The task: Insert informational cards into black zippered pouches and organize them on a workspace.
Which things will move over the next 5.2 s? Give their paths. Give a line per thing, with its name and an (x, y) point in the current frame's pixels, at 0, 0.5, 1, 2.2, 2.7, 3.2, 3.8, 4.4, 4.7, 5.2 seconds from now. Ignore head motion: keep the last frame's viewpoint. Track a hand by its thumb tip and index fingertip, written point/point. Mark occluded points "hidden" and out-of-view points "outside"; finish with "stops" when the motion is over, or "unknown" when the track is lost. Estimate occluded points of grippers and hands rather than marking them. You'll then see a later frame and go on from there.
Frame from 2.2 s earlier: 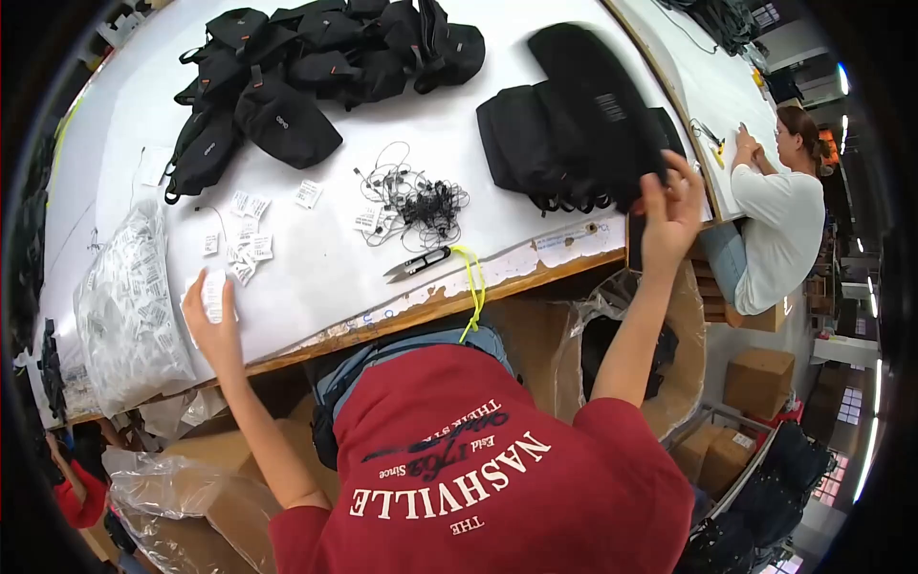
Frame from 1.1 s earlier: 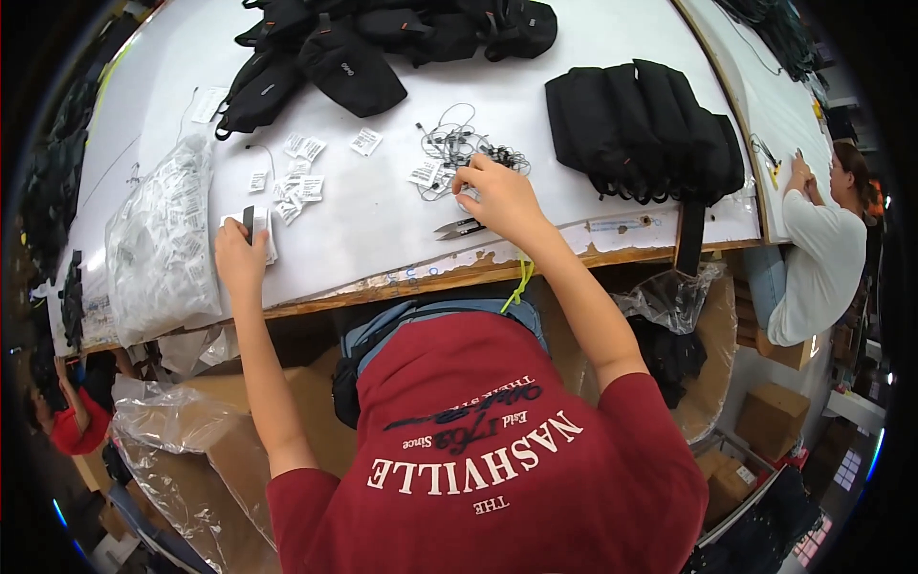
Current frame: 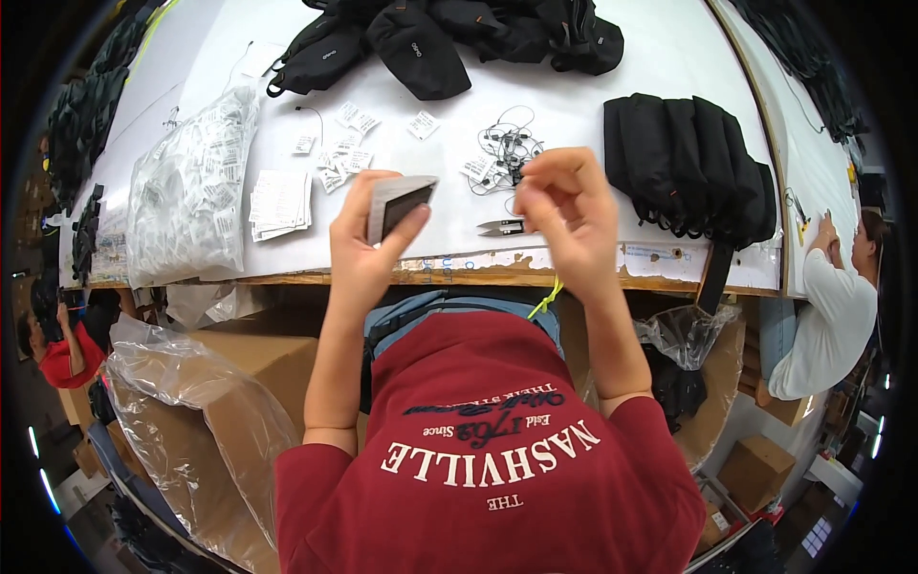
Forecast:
black zippered pouch: (420, 55) (420, 55) (420, 55) (446, 65) (420, 140) (419, 185) (415, 196) stops
black and white tag cards: (399, 204) (422, 252) (438, 281) (509, 236) (480, 245) (472, 212) (449, 277) (461, 230) (454, 230) (456, 242)
thin black tag string: (519, 178) (463, 219) (455, 252) (538, 221) (489, 227) (442, 236) (444, 253) (459, 262) (455, 261) (470, 267)
left hand: (424, 212)/(411, 193) (445, 238)/(448, 216) (425, 246)/(442, 252) (411, 93)/(413, 72) (428, 215)/(441, 206) (425, 248)/(420, 239) (397, 251)/(397, 246) (446, 271)/(446, 266) (445, 268)/(444, 269) (454, 274)/(453, 271)
right hand: (528, 192)/(530, 170) (467, 234)/(470, 209) (467, 253)/(470, 248) (530, 223)/(526, 235) (495, 241)/(493, 244) (455, 236)/(455, 232) (479, 246)/(481, 247) (475, 255)/(472, 242) (462, 262)/(467, 247) (477, 265)/(477, 252)

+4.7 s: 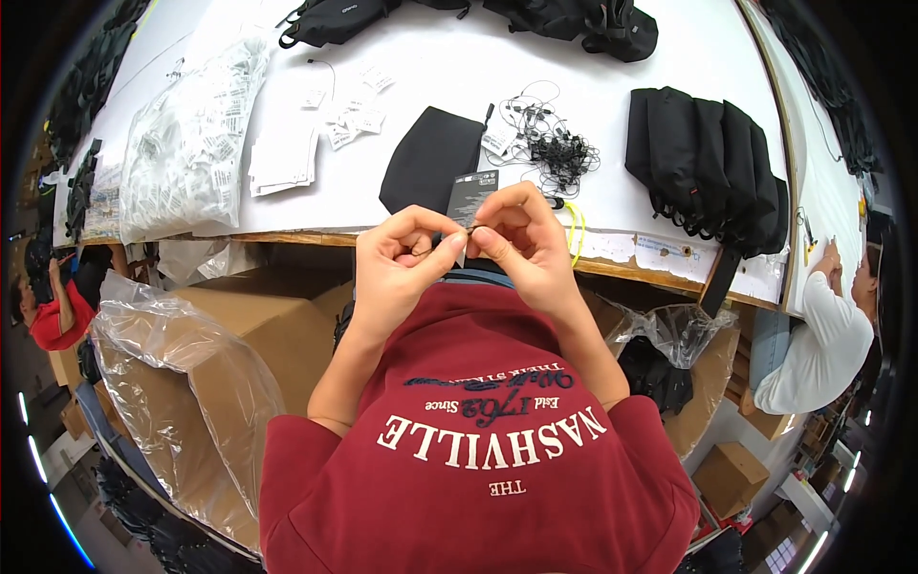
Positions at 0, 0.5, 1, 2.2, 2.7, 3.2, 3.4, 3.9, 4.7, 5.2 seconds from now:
black zippered pouch: (432, 164) (432, 164) (437, 164) (455, 235) (418, 251) (427, 290) (432, 295) (452, 261) (447, 255) (434, 169)
black and white tag cards: (472, 198) (473, 211) (502, 254) hidden (551, 266) (592, 152) (555, 129) (459, 192) hidden hidden
thin black tag string: (469, 231) (485, 239) hidden hidden hidden (541, 224) (531, 214) hidden hidden hidden
left hand: (458, 237)/(456, 238) (466, 245)/(465, 242) (471, 251)/(469, 246) (430, 247)/(440, 232) (391, 258)/(374, 245) (392, 315)/(390, 304) (403, 320)/(400, 308) (425, 289)/(419, 264) (446, 157)/(428, 143) (366, 182)/(364, 143)
right hand: (477, 233)/(484, 218) (493, 239)/(494, 225) (484, 190)/(472, 211) (495, 249)/(504, 244) (536, 266)/(522, 232) (608, 170)/(577, 163) (571, 117)/(555, 133) (472, 200)/(487, 207) (486, 287)/(500, 274) (490, 234)/(491, 210)

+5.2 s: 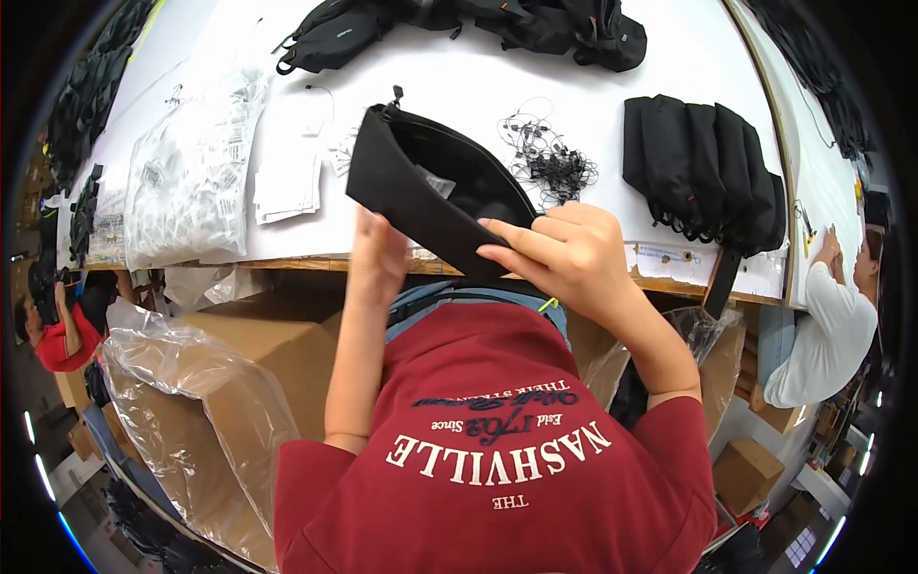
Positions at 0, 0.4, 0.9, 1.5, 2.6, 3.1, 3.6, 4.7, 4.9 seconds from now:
black zippered pouch: (438, 194) (415, 189) (431, 199) (423, 197) (489, 261) (454, 215) (450, 220) (461, 225) (479, 252)
left hand: (372, 209)/(367, 170) (416, 210)/(439, 187) (395, 209)/(449, 199) (404, 206)/(429, 186) (490, 162)/(508, 160) (437, 110)/(456, 106) (434, 113)/(459, 106) (383, 155)/(406, 126) (425, 269)/(409, 188)
right hand: (495, 256)/(495, 233) (493, 241)/(506, 218) (512, 243)/(512, 233) (513, 237)/(511, 238) (529, 233)/(523, 221) (499, 313)/(488, 303) (486, 301)/(484, 291) (531, 253)/(534, 239) (555, 244)/(528, 235)

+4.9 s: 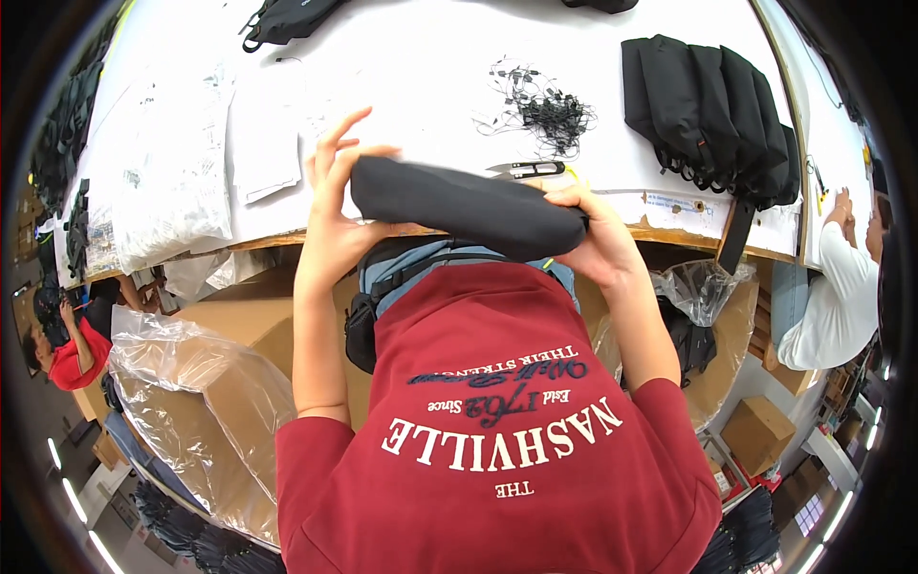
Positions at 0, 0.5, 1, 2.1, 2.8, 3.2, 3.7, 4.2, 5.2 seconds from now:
black zippered pouch: (468, 208) (466, 208) (495, 223) (765, 133) (764, 123) stops
black and white tag cards: hidden hidden hidden (259, 148) (237, 143) (375, 189) (421, 190) (425, 190) (486, 216)
thin black tag string: hidden hidden hidden hidden hidden (508, 53) (499, 108) (445, 163) (496, 176)
left hand: (410, 231)/(384, 146) (408, 212)/(395, 172) (411, 233)/(408, 195) (279, 148)/(236, 136) (265, 139)/(212, 136) (382, 209)/(328, 156) (421, 189)/(413, 166) (424, 195)/(422, 171) (278, 30)/(259, 52)
right hand: (553, 194)/(522, 186) (526, 208)/(529, 158) (572, 250)/(560, 214) (768, 174)/(786, 145) (712, 102)/(716, 93) (511, 56)/(514, 50) (493, 116)/(497, 112) (458, 173)/(466, 167) (503, 198)/(501, 201)

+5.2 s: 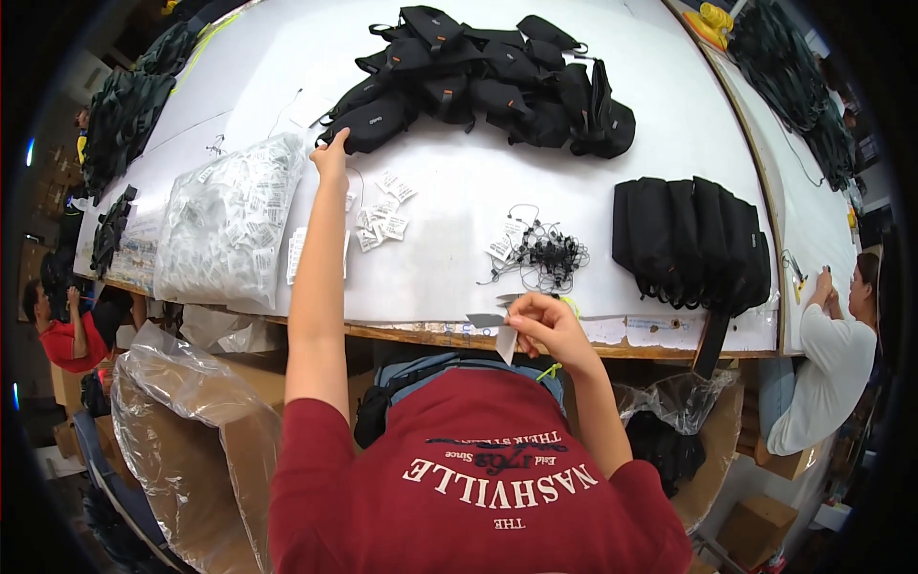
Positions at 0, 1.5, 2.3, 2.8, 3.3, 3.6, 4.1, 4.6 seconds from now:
black and white tag cards: (496, 331) hidden (484, 345) (479, 329) (481, 318) (480, 318) (477, 316) (482, 307)
thin black tag string: (508, 301) (452, 321) (470, 326) (474, 325) (478, 324) (478, 319) (474, 320) hidden
black zippered pouch: (369, 125) (438, 282) stops
left hand: (351, 134)/(329, 147) (444, 323)/(446, 316) (452, 323)/(451, 321) (465, 332)/(463, 331) (470, 330)/(468, 329) (469, 326)/(467, 326) (467, 329)/(464, 329) (472, 338)/(464, 329)
right hand: (511, 319)/(508, 321) (463, 328)/(462, 323) (492, 315)/(484, 312) (483, 318)/(482, 310) (483, 317)/(488, 306) (485, 314)/(492, 302) (480, 319)/(486, 307) (485, 329)/(494, 314)

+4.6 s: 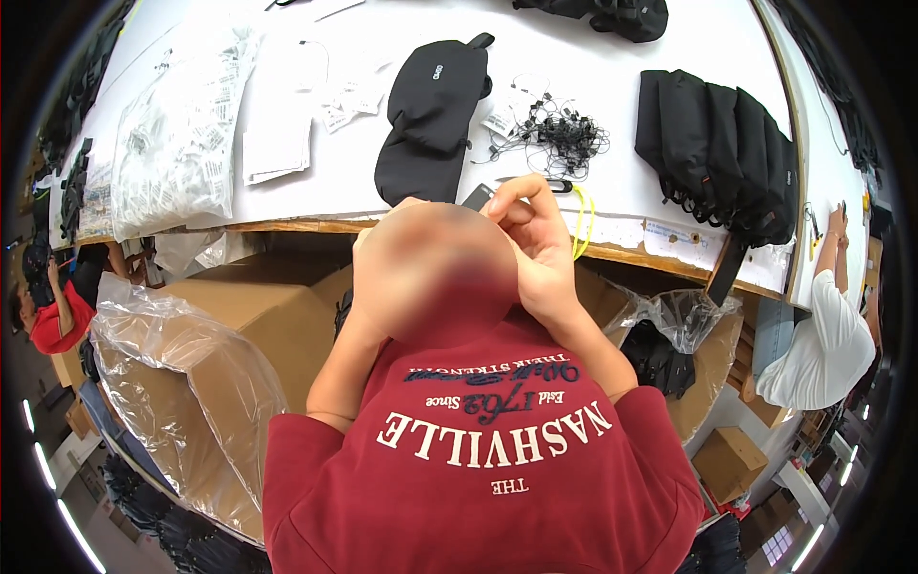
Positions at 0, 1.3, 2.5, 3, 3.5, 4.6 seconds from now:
black and white tag cards: (479, 199) hidden (522, 310) (567, 327) (575, 312) (462, 194)
black zippered pouch: (416, 169) (416, 169) (438, 224) (502, 248) (484, 271) (460, 237)
right hand: (483, 229)/(495, 209) (575, 227)/(552, 246) (467, 217)/(468, 228) (529, 246)/(552, 243) (501, 264)/(527, 255) (493, 196)/(504, 186)

